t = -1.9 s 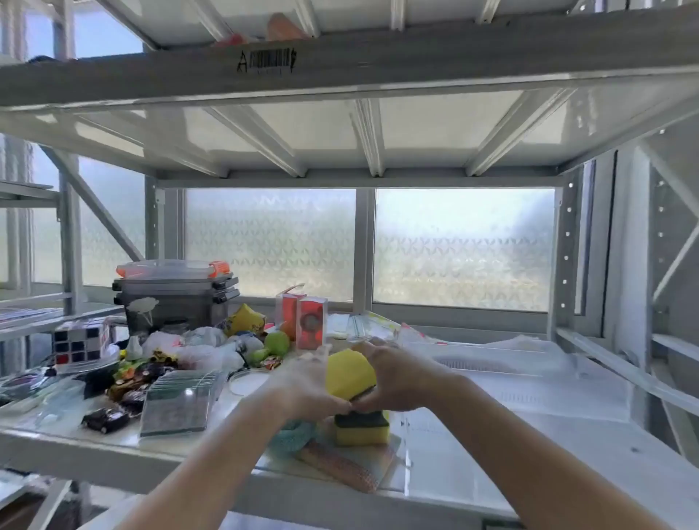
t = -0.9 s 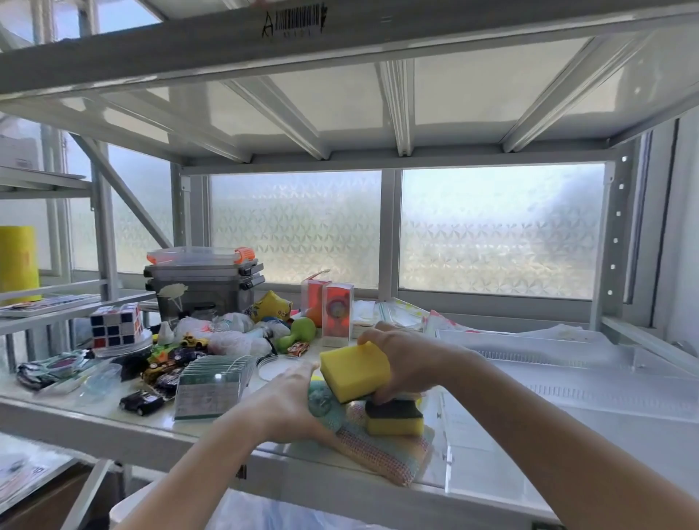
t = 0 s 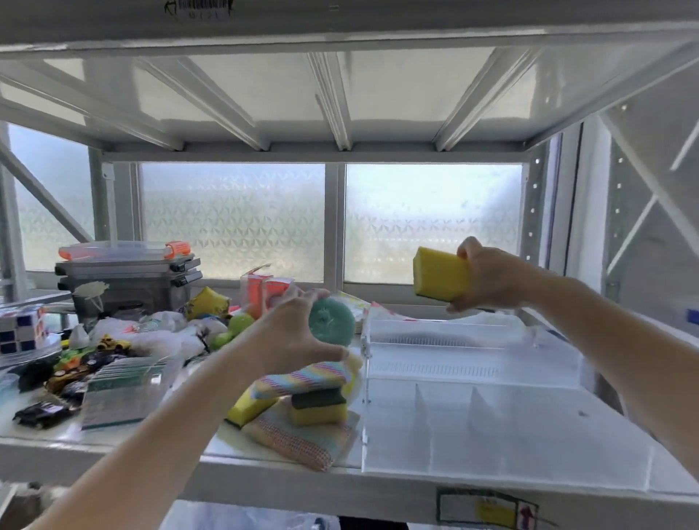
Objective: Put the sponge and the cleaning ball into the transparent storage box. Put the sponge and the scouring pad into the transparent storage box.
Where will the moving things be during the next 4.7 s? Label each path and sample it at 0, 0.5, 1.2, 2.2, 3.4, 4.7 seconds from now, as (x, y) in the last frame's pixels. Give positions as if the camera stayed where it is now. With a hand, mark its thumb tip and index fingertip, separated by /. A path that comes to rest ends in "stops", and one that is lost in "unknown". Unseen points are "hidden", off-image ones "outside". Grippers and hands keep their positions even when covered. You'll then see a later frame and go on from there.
yellow rectangular sponge: (441, 274) (510, 307) (514, 342) (527, 343) stops
teal mesh cleaning ball: (331, 322) (520, 388) (525, 407) (517, 415) stops
yellow rectangular sponge: (249, 405) (249, 405) (249, 405) (249, 405) (228, 380) (244, 324)
diagonally striped rainbow scouring pad: (303, 380) (303, 380) (303, 380) (303, 380) (273, 362) (312, 300)
left hand: (353, 352)/(335, 288) (552, 423)/(517, 349) (556, 417)/(531, 375) (470, 384)/(444, 350) (251, 399)/(218, 343) (266, 346)/(228, 284)
right hand: (445, 313)/(455, 262) (501, 344)/(511, 291) (496, 346)/(484, 311) (466, 318)/(457, 285) (271, 392)/(274, 329) (303, 328)/(309, 273)

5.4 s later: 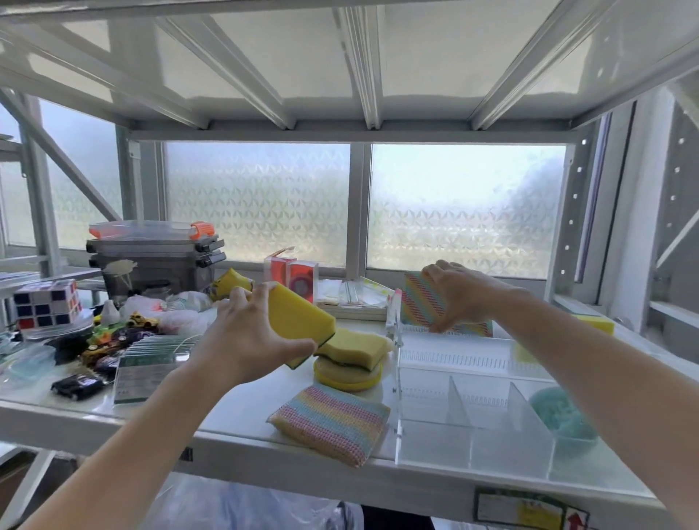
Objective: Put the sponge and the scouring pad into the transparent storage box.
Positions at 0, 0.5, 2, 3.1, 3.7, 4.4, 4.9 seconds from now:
yellow rectangular sponge: (295, 319) (307, 318) (596, 309) (571, 319) stops
diagonally striped rainbow scouring pad: (435, 304) (439, 316) (476, 324) stops
pastel striped scouring pad: (330, 422) (330, 422) (330, 422) (330, 422) (330, 422) (322, 415) (328, 311)
wavy yellow and green sponge: (354, 349) (354, 349) (354, 349) (354, 349) (354, 349) (328, 333) (382, 275)
left hand: (315, 342)/(275, 278) (325, 342)/(284, 277) (626, 334)/(522, 260) (478, 297)/(454, 271) (346, 389)/(314, 342) (338, 397)/(320, 365) (314, 274)/(297, 276)
right hand: (424, 336)/(421, 273) (421, 347)/(412, 288) (673, 361)/(648, 288) (595, 345)/(578, 293) (346, 344)/(349, 300) (329, 355)/(336, 320) (376, 298)/(373, 242)

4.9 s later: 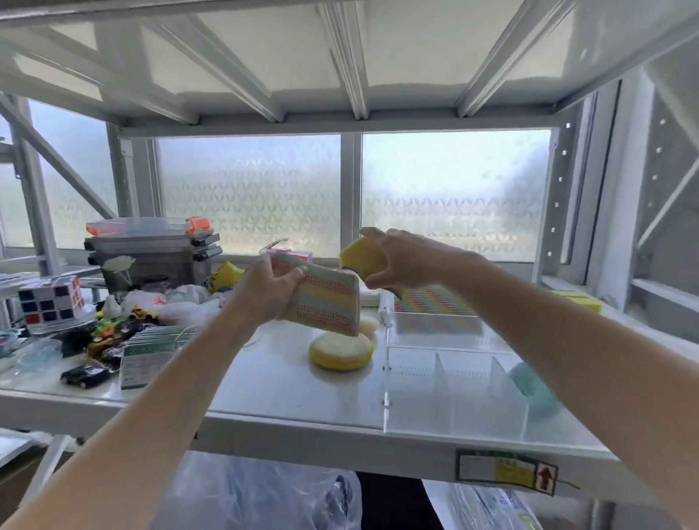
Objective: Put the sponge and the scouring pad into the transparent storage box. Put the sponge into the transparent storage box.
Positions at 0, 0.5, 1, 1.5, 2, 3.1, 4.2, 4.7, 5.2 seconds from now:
pastel striped scouring pad: (316, 295) (415, 288) (428, 292) (427, 299) (416, 295) (434, 270) (430, 306) stops
wavy yellow and green sponge: (367, 260) (514, 269) (608, 315) (618, 376) (640, 389) (659, 387) stops
oval yellow and silver sponge: (341, 351) (341, 351) (341, 351) (341, 351) (341, 351) (341, 351) (341, 351) (341, 351) (357, 349)
left hand: (303, 262)/(287, 265) (393, 253)/(378, 260) (406, 259)/(391, 261) (404, 265)/(391, 268) (393, 262)/(379, 266) (411, 264)/(396, 237) (326, 345)/(301, 311) (330, 356)/(305, 331) (366, 354)/(339, 329)
right hand: (362, 282)/(359, 230) (491, 287)/(484, 235) (571, 312)/(586, 268) (594, 389)/(589, 341) (639, 393)/(587, 357) (561, 353)/(539, 314) (430, 321)/(418, 289) (333, 313)/(344, 293) (334, 332)/(353, 322)

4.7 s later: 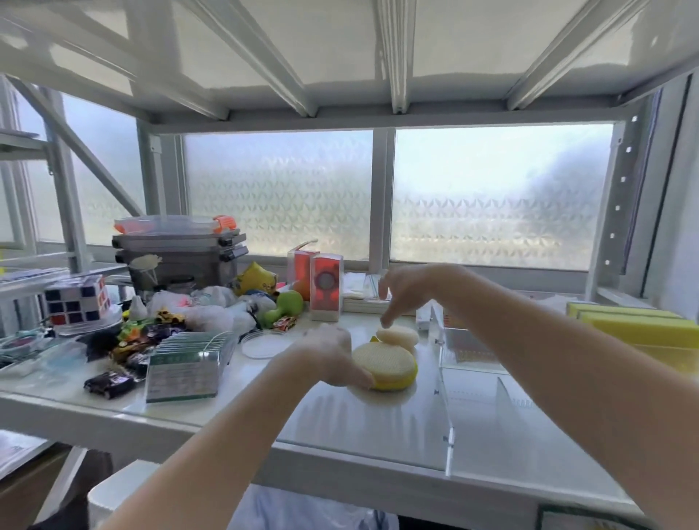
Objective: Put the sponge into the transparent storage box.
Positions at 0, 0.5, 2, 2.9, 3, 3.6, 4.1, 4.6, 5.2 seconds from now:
oval yellow and silver sponge: (384, 366) (403, 368) (460, 368) (475, 409) (475, 425) (485, 418) (500, 402) (508, 408) (519, 414)
beige mesh cleaning ball: (398, 338) (403, 340) (533, 319) (539, 414) (542, 418) (543, 421) (547, 423) (548, 425) (557, 424)
left hand: (376, 376)/(345, 344) (415, 375)/(380, 343) (499, 390)/(463, 321) (531, 391)/(516, 338) (537, 404)/(528, 357) (513, 387)/(496, 346) (532, 420)/(498, 346) (510, 414)/(484, 400) (558, 426)/(523, 359)
right hand: (378, 325)/(387, 303) (375, 345)/(393, 334) (516, 321)/(510, 289) (542, 365)/(538, 377) (552, 374)/(536, 383) (549, 388)/(536, 375) (545, 391)/(536, 375) (547, 391)/(534, 379) (539, 432)/(517, 394)

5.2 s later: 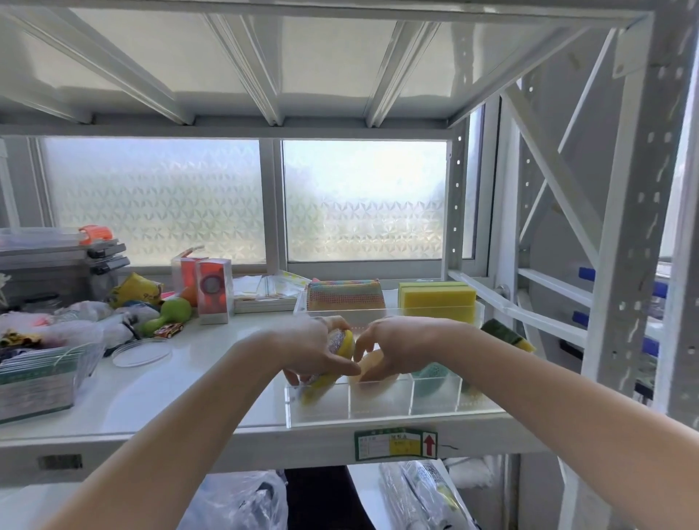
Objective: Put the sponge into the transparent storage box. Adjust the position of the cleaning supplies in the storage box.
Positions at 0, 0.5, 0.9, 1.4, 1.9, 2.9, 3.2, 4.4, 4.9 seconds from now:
yellow rectangular sponge: (439, 305) (439, 305) (439, 305) (439, 305) (439, 305) (438, 304) (436, 304) (421, 308) (421, 308)
wavy yellow and green sponge: (505, 338) (505, 338) (488, 355) (481, 368) stops
left hand: (365, 371)/(355, 328) (448, 359)/(435, 319) (462, 366)/(449, 339) (406, 336)/(390, 337) (414, 308)/(404, 300) (414, 296)/(406, 282) (414, 296)/(407, 280) (318, 304)/(322, 276) (315, 308)/(320, 280)
right hand: (356, 379)/(351, 356) (474, 358)/(450, 326) (501, 366)/(466, 338) (450, 351)/(424, 325) (438, 315)/(421, 293) (446, 300)/(434, 277) (446, 301)/(435, 279) (351, 308)/(346, 279) (354, 312)/(340, 278)

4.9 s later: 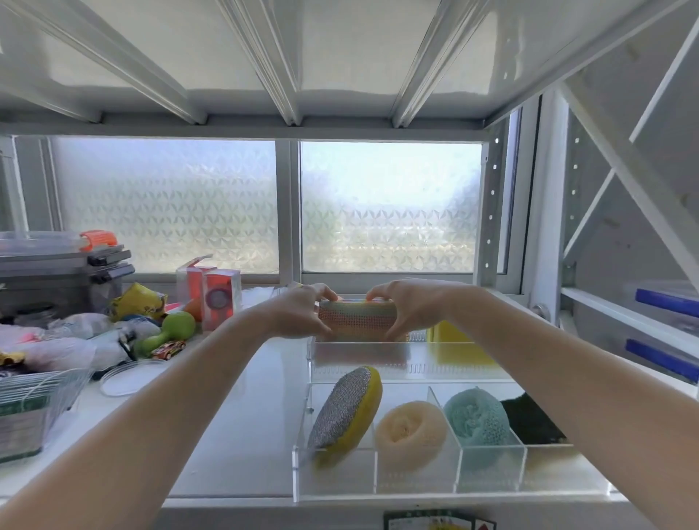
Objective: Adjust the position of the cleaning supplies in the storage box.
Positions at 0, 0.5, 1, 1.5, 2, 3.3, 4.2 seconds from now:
left hand: (334, 336)/(339, 300) (335, 338)/(339, 296) (344, 338)/(347, 296) (347, 339)/(342, 297) (359, 332)/(349, 280) (456, 419)/(436, 390) (392, 377)/(382, 370)
right hand: (380, 343)/(362, 299) (378, 340)/(367, 297) (382, 339)/(372, 304) (388, 343)/(374, 300) (389, 339)/(380, 280) (454, 415)/(443, 388) (475, 336)/(460, 289)

